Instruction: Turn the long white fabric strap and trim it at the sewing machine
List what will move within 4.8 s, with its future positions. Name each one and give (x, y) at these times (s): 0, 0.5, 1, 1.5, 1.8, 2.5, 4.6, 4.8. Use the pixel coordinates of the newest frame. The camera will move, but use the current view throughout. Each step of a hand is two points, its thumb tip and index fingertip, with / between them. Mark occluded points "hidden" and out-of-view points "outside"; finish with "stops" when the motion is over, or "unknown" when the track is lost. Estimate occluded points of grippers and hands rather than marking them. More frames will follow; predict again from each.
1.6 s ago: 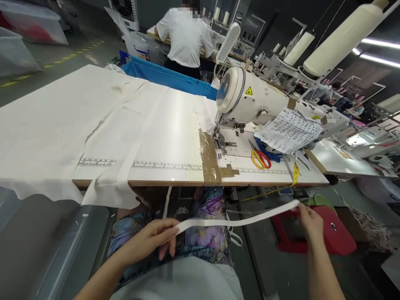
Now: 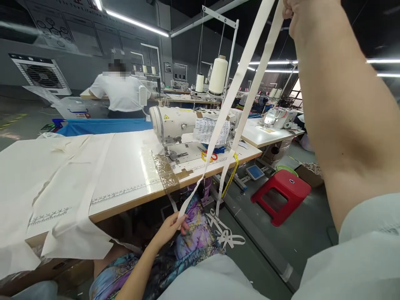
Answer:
long white fabric strap: (220, 125) (222, 136) (230, 135) (230, 141) (233, 158) (210, 177) (232, 149) (236, 155)
thin metal loop-turner rod: hidden hidden (290, 12) (300, 25) (284, 84) (238, 153) hidden (316, 61)
left hand: (186, 216)/(187, 220) (178, 226)/(188, 232) (187, 219)/(191, 224) (197, 211)/(200, 217) (196, 207)/(200, 212) (193, 201)/(203, 207) (169, 249)/(170, 246) (168, 244)/(170, 244)

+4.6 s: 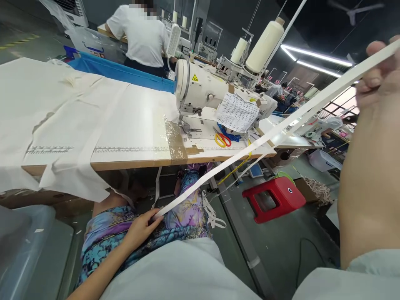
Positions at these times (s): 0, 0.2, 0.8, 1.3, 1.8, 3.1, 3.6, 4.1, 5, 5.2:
long white fabric strap: (262, 140) (263, 148) (255, 148) (254, 152) (210, 199) (266, 147) (275, 164) (209, 201) (290, 155) (309, 140)
left hand: (162, 216)/(163, 213) (162, 211)/(163, 210) (158, 210)/(158, 208) (155, 209)/(156, 206) (167, 207)/(167, 214) (172, 184)/(175, 196) (169, 203)/(163, 212) (169, 205)/(169, 211) (199, 182)/(201, 173) (205, 181)/(205, 174)
right hand: (388, 55)/(388, 43) (376, 58)/(381, 55) (359, 78)/(361, 79) (340, 106)/(345, 101) (271, 155)/(266, 168) unknown

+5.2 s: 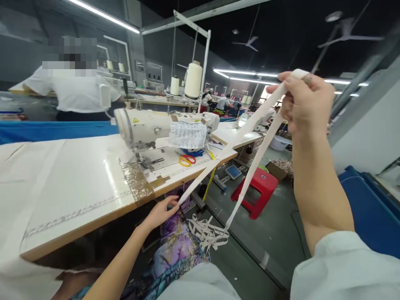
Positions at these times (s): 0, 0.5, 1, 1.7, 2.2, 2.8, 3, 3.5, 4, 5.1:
long white fabric strap: (234, 142) (247, 127) (237, 140) (216, 171) (217, 193) (163, 267) (186, 227) (220, 196) (219, 202) (197, 184)
thin metal loop-turner rod: (320, 57) outside (306, 54) (273, 90) hidden hidden hidden (285, 139) (279, 156) (237, 124)
left hand: (179, 206)/(180, 199) (198, 189)/(191, 174) (187, 241)/(181, 258) (162, 260)/(164, 263) (148, 261)/(150, 273) (156, 271)/(158, 283) (150, 244)/(153, 266) (153, 243)/(151, 258) (149, 251)/(148, 255) (142, 269)/(143, 271)
right hand: (287, 80)/(276, 77) (316, 37)/(306, 37) (287, 27)/(290, 39) (257, 101)/(252, 98) (257, 137)/(254, 143) (165, 259)/(179, 264) (208, 205)/(216, 212) (271, 144)/(279, 152) (274, 160)/(277, 167) (228, 129)/(233, 137)

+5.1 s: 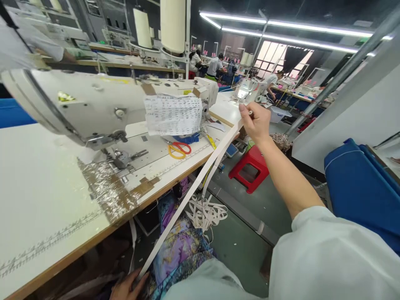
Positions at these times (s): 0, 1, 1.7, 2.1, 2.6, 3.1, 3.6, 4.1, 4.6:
long white fabric strap: (197, 182) (176, 244) (226, 160) (207, 159) (198, 157) (195, 164) (132, 250) (169, 174) (193, 155)
thin metal loop-turner rod: (256, 96) hidden outside (304, 30) (280, 47) (223, 119) (148, 211) (200, 90) (235, 34)
left hand: (144, 272)/(146, 270) (167, 272)/(169, 275) (159, 271)/(160, 281) (152, 269)/(156, 263) (146, 269)/(152, 260) (144, 279)/(158, 268) (132, 265)/(143, 212) (129, 257)/(155, 249) (156, 275)/(160, 270)
right hand: (242, 105)/(246, 117) (180, 229)/(175, 227) (292, 29)/(289, 28) (276, 55)/(266, 52) (260, 57)/(252, 56) (250, 52)/(243, 46) (133, 255)/(142, 235) (173, 105)/(190, 114) (217, 62)/(217, 61)

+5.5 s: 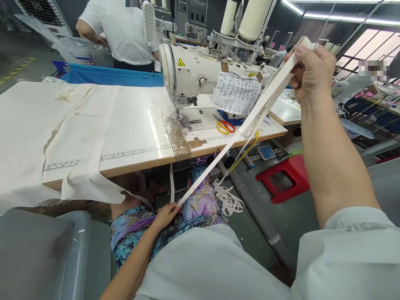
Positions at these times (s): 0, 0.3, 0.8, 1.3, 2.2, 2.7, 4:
long white fabric strap: (242, 130) (237, 146) (200, 178) (220, 144) (226, 100) (152, 70) (165, 106)
thin metal loop-turner rod: (321, 32) (286, 80) (205, 161) (263, 84) outside hidden outside
left hand: (182, 206)/(181, 212) (185, 200)/(188, 200) (198, 183)/(197, 163) (181, 210)/(182, 209) (167, 200)/(167, 198) (163, 203)/(168, 201) (178, 207)/(180, 202)
right hand: (297, 52)/(296, 50) (261, 101)/(263, 94) (197, 176)/(199, 177) (243, 98)/(250, 105) outside unknown

